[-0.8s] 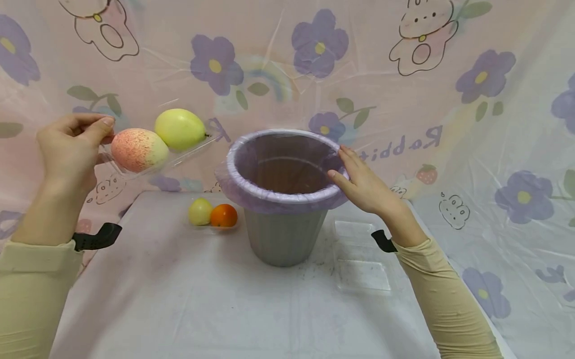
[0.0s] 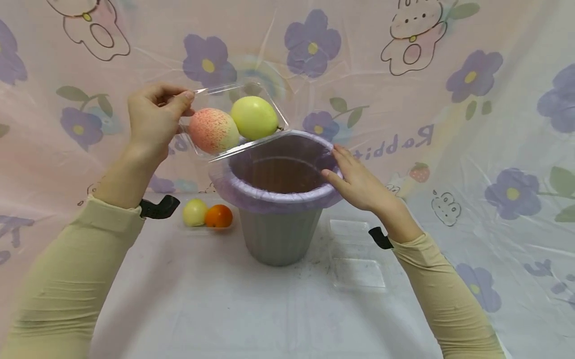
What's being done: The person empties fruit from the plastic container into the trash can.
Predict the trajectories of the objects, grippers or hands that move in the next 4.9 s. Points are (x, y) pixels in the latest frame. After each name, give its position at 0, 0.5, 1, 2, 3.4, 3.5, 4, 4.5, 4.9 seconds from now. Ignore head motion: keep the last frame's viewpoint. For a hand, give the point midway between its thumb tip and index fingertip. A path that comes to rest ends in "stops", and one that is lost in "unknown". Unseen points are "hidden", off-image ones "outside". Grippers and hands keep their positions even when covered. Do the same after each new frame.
clear plastic container: (235, 122) (269, 149) (275, 156) (266, 145) (250, 133) (248, 123) (232, 117) (205, 140) (189, 160)
pink and yellow peach: (214, 131) (250, 143) (261, 150) hidden hidden hidden hidden hidden hidden
green pear with stem: (255, 118) (284, 135) (292, 141) hidden hidden hidden hidden hidden hidden
left hand: (194, 93) (234, 103) (250, 109) (260, 116) (210, 109) (206, 108) (186, 115) (167, 133) (154, 153)

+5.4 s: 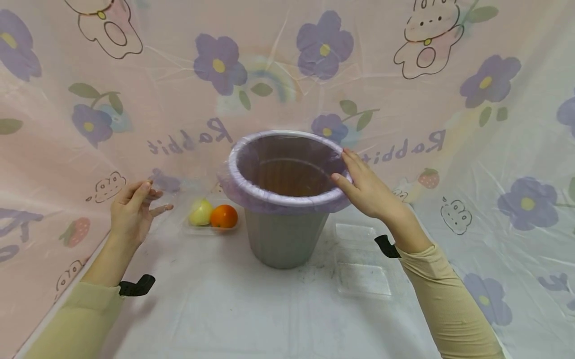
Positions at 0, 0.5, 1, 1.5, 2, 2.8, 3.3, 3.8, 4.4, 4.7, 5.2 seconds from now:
clear plastic container: (182, 194) (193, 233) (195, 259) (198, 265) (198, 270) stops
clear plastic container: (212, 223) (212, 223) (212, 223) (212, 223) (212, 223) (212, 223) (212, 223) (215, 216) (215, 216) (215, 214) (212, 203)
orange fruit: (224, 217) (224, 217) (224, 217) (224, 217) (224, 217) (224, 217) (224, 217) (226, 216) (226, 215) (228, 212) (225, 197)
left hand: (150, 184) (163, 216) (181, 235) (187, 241) (186, 242) (194, 195) (218, 193) (220, 198) (220, 200) (217, 197) (209, 182)

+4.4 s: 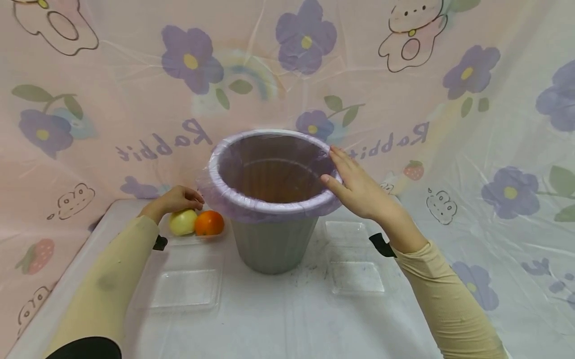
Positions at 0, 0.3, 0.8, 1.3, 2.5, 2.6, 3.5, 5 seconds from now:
clear plastic container: (196, 229) (196, 227) (192, 214) (180, 203) (161, 165) (162, 160) (220, 129) (267, 143)
pale yellow pear: (183, 222) (183, 222) (179, 213) (167, 209) (144, 175) (144, 171) (201, 140) (254, 160)
orange fruit: (209, 223) (211, 220) (206, 204) (195, 192) (176, 145) (176, 141) (237, 109) (281, 134)
left hand: (202, 206) (199, 202) (189, 188) (170, 183) (131, 143) (131, 139) (192, 99) (256, 112)

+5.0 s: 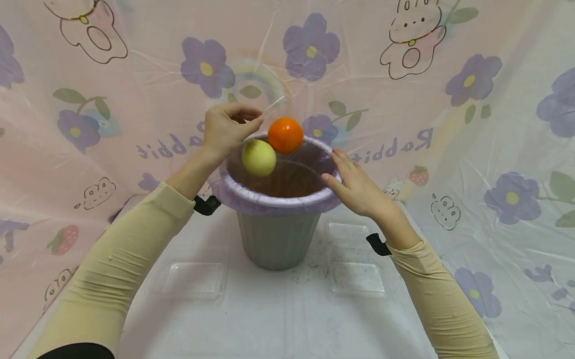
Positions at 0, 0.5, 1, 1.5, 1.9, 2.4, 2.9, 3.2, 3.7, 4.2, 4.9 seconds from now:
clear plastic container: (270, 143) (275, 149) (270, 132) (257, 133) (251, 124) (239, 115) (214, 110) (197, 114) (176, 134) (171, 162) (183, 207)
orange fruit: (286, 136) (295, 153) (281, 193) stops
left hand: (263, 115) (268, 118) (262, 107) (243, 100) (230, 98) (211, 95) (186, 98) (169, 102) (140, 121) (141, 148) (179, 182)

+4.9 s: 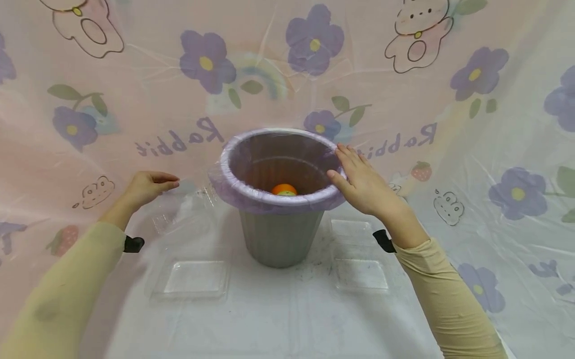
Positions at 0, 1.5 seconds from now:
clear plastic container: (183, 205) (202, 217)
left hand: (179, 180) (215, 200)

